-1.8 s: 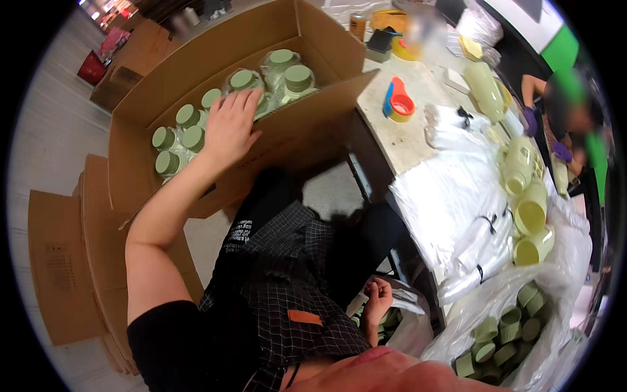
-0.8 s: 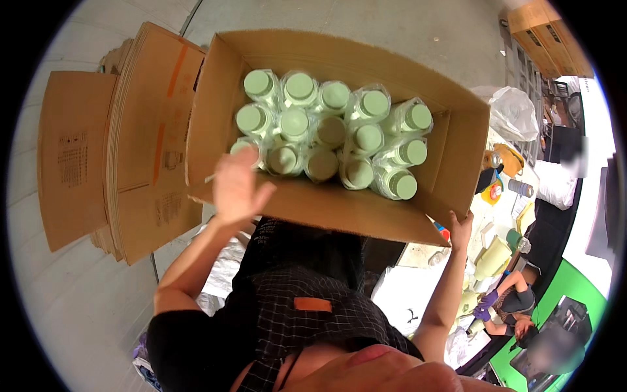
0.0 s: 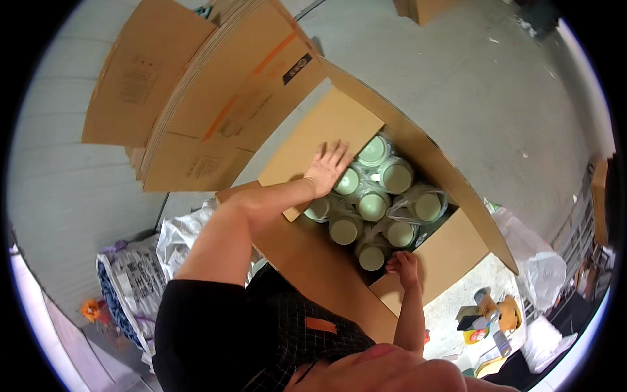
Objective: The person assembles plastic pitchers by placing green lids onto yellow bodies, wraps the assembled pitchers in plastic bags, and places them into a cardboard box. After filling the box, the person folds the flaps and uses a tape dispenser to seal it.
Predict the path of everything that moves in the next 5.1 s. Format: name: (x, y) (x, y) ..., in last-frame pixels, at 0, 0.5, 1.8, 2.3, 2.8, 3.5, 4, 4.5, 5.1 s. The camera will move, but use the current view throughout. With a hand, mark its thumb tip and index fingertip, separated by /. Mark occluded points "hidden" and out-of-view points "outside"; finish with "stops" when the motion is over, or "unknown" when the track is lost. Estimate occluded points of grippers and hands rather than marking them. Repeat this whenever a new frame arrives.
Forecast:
cardboard box of wrapped pitchers: (370, 206) (372, 204) (373, 201) (376, 208) (375, 226) (361, 215) (350, 214) (435, 137) (528, 108)
left hand: (330, 179)/(346, 157) (405, 141)/(422, 125) (395, 277)/(407, 260) (382, 309)/(385, 299) (388, 270)/(381, 254) (349, 232)/(364, 223) (313, 87)/(296, 92) (547, 65)/(537, 41) (278, 117)/(266, 106)
right hand: (399, 251)/(394, 253) (399, 253)/(396, 254) (434, 218)/(435, 209) (373, 277)/(377, 274) (415, 318)/(424, 318) (370, 282)/(378, 265) (421, 290)/(414, 279) (422, 247)/(417, 229) (356, 233)/(352, 232)

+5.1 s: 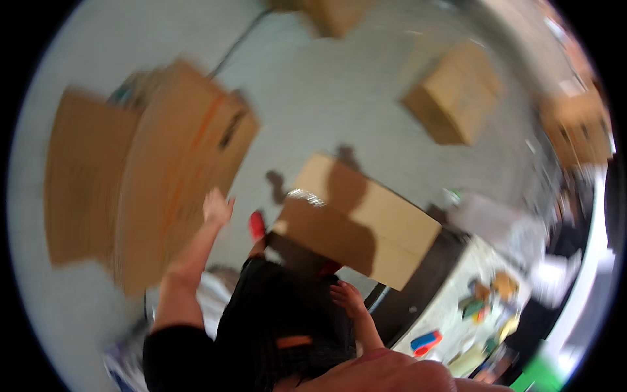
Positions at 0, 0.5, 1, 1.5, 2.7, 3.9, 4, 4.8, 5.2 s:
empty cardboard box: (181, 171) (181, 171) (200, 189) (201, 160) (373, 239) (376, 260) (366, 246) (355, 251) (355, 228)
red and blue tape dispenser: (425, 343) (425, 343) (425, 343) (425, 343) (425, 343) (425, 343) (425, 343) (381, 288) (385, 279)
left hand: (238, 192)/(223, 183) (171, 206)/(157, 200) (165, 232)/(163, 231) (113, 94)/(111, 83) (246, 288)/(265, 294) (354, 271)/(394, 257) (350, 268)/(391, 255) (350, 264)/(370, 245) (383, 238)/(382, 248)
right hand: (345, 280)/(340, 278) (221, 168)/(231, 164) (194, 193)/(206, 179) (288, 183)/(300, 136) (351, 364)/(366, 364) (401, 333)/(410, 328) (414, 340)/(420, 336) (394, 310)/(395, 310) (384, 288)/(399, 284)

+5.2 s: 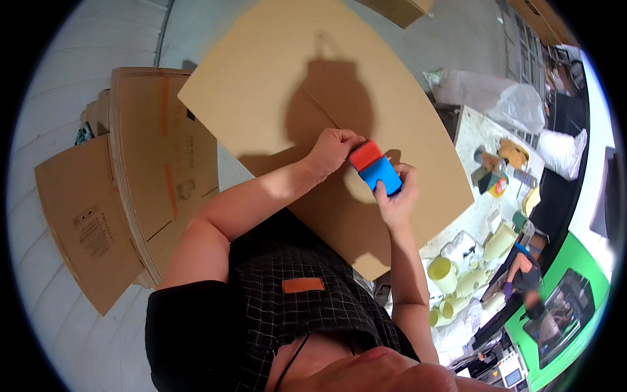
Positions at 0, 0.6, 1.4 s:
empty cardboard box: (328, 132) (330, 117) (315, 144)
red and blue tape dispenser: (375, 168) (289, 57) (418, 252)
left hand: (355, 129)/(359, 139) (241, 40)/(238, 38) outside/(215, 6)
right hand: (376, 176)/(391, 167) (290, 65)/(298, 43) (415, 269)/(423, 249)

